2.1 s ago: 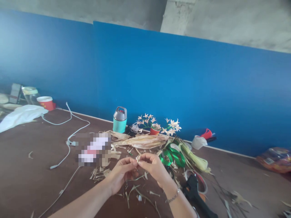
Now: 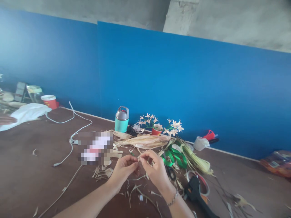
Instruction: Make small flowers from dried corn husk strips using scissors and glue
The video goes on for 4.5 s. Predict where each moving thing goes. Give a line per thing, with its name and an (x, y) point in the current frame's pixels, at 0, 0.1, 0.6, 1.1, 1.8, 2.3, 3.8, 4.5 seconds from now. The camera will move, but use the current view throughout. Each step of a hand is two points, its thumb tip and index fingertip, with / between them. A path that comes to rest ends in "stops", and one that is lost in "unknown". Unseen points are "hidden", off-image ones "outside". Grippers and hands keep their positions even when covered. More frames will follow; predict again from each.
left hand: (141, 162)/(138, 163) (142, 162)/(138, 164) (141, 163)/(138, 166) (141, 162)/(138, 166) (135, 160)/(135, 161) (136, 160)/(136, 161) (139, 162)/(137, 164) (141, 164)/(137, 168)
right hand: (143, 159)/(141, 160) (143, 159)/(141, 160) (142, 158)/(141, 160) (143, 159)/(141, 160) (143, 158)/(140, 165) (135, 164)/(139, 170) (138, 164)/(136, 161) (141, 160)/(138, 157)

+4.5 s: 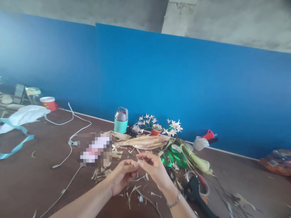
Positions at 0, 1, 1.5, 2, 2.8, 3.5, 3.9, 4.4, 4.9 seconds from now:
small corn husk flower: (138, 162) (139, 159) (139, 158) (139, 160) (142, 167) (137, 158) (135, 156) stops
black hot glue gun: (195, 194) (195, 194) (196, 191) (192, 170) (155, 161) (156, 164) (147, 171) stops
left hand: (140, 165)/(136, 169) (138, 164)/(135, 168) (139, 164)/(137, 166) (140, 165)/(137, 168) (142, 169)/(141, 173) (137, 162)/(137, 166) (136, 159)/(135, 162) stops
right hand: (140, 161)/(137, 158) (152, 152)/(149, 149) (206, 208)/(201, 196) (178, 170)/(179, 168) (145, 165)/(147, 164) (146, 163)/(147, 164) (144, 172)/(143, 175) stops

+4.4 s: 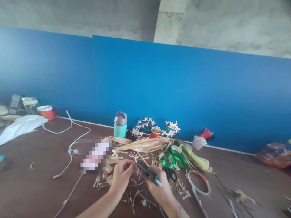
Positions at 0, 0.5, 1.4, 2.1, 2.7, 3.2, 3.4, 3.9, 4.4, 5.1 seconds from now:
small corn husk flower: (135, 159) (136, 159) (136, 159) (137, 159) (134, 158) (132, 156) (131, 154) (133, 157) (138, 162) (139, 162)
black hot glue gun: (149, 173) (149, 173) (149, 173) (152, 169) (199, 189) stops
corn husk petal: hidden hidden hidden hidden outside outside (125, 205) (139, 173) (140, 163) (140, 163)
left hand: (137, 162)/(136, 167) (136, 163)/(136, 167) (136, 163)/(136, 167) (136, 163)/(137, 165) (136, 162)/(136, 163) (134, 161)/(134, 162) (132, 159)/(132, 160) (134, 161)/(134, 164) (137, 168)/(137, 171) (139, 169)/(138, 172)
right hand: (145, 174)/(146, 178) (146, 174)/(146, 179) (147, 175)/(147, 180) (151, 171)/(148, 171) (210, 202)/(208, 196) (131, 206)/(126, 208) (121, 217)/(118, 215) (141, 166)/(139, 168) (146, 163)/(141, 164) (146, 164)/(141, 161)

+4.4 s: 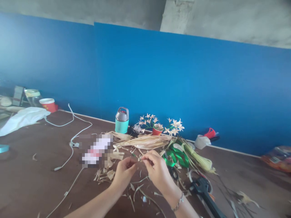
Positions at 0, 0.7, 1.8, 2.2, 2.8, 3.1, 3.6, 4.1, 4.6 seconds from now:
right hand: (147, 160)/(142, 161) (147, 161)/(142, 158) (146, 161)/(142, 158) (148, 157)/(145, 154) (146, 159)/(145, 164) (145, 160)/(144, 164) (143, 161)/(142, 165) stops

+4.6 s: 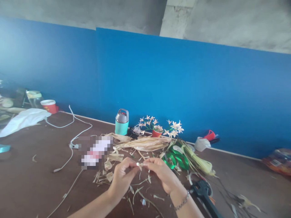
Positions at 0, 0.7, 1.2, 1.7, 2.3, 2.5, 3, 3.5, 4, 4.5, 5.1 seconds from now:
small corn husk flower: (139, 165) (139, 166) (142, 159) (139, 161) (138, 162) (137, 162) (137, 163) (138, 166) (139, 170) stops
left hand: (138, 167)/(137, 171) (138, 166)/(137, 172) (137, 165)/(137, 158) (135, 164)/(138, 164) (133, 163)/(136, 166) (133, 164)/(136, 164) (135, 165)/(137, 167) (138, 167)/(137, 169) (141, 169)/(138, 172) stops
right hand: (143, 164)/(143, 168) (144, 164)/(142, 168) (146, 161)/(145, 161) (142, 164)/(140, 165) (140, 165)/(140, 167) (139, 165)/(140, 169) (139, 166)/(141, 172) (143, 167)/(143, 170) (145, 167)/(143, 168) (143, 168)/(142, 171) (143, 167)/(143, 171)

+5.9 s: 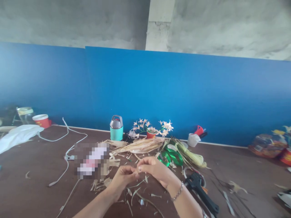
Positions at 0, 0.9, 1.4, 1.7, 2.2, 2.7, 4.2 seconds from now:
small corn husk flower: (138, 170) (137, 163) (133, 161) stops
black hot glue gun: (198, 188) (198, 188) (198, 188) (198, 188) (198, 188) (196, 183) (155, 169)
left hand: (141, 175)/(138, 176) (136, 169)/(137, 169) (131, 165)/(131, 169) (131, 165)/(131, 169) (132, 165)/(132, 167) (134, 164)/(133, 166) (137, 165)/(134, 170)
right hand: (140, 168)/(138, 169) (140, 164)/(137, 165) (139, 162)/(138, 166) (139, 162)/(138, 165) (142, 159)/(140, 161) (206, 195)/(199, 180) (150, 177)/(148, 174)

